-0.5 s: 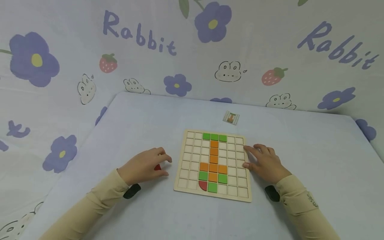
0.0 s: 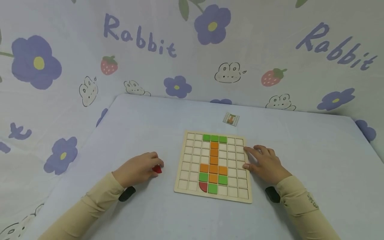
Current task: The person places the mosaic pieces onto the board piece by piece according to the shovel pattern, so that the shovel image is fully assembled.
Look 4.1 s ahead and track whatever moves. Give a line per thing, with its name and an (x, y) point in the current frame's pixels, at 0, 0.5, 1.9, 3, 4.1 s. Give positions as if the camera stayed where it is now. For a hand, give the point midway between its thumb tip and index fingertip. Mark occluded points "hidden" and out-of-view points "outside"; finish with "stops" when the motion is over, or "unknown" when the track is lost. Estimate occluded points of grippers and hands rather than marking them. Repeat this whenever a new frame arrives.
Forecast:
red quarter-circle tile: (157, 169) (158, 169) (205, 165) (224, 188) (224, 190)
left hand: (166, 167) (166, 168) (211, 163) (227, 187) (227, 187)

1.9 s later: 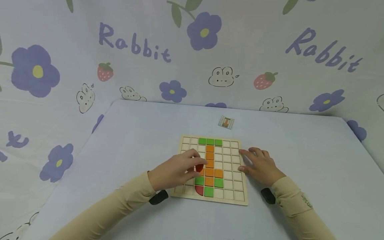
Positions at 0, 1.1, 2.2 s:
red quarter-circle tile: (199, 167) (219, 191) (218, 192)
left hand: (206, 166) (222, 189) (223, 190)

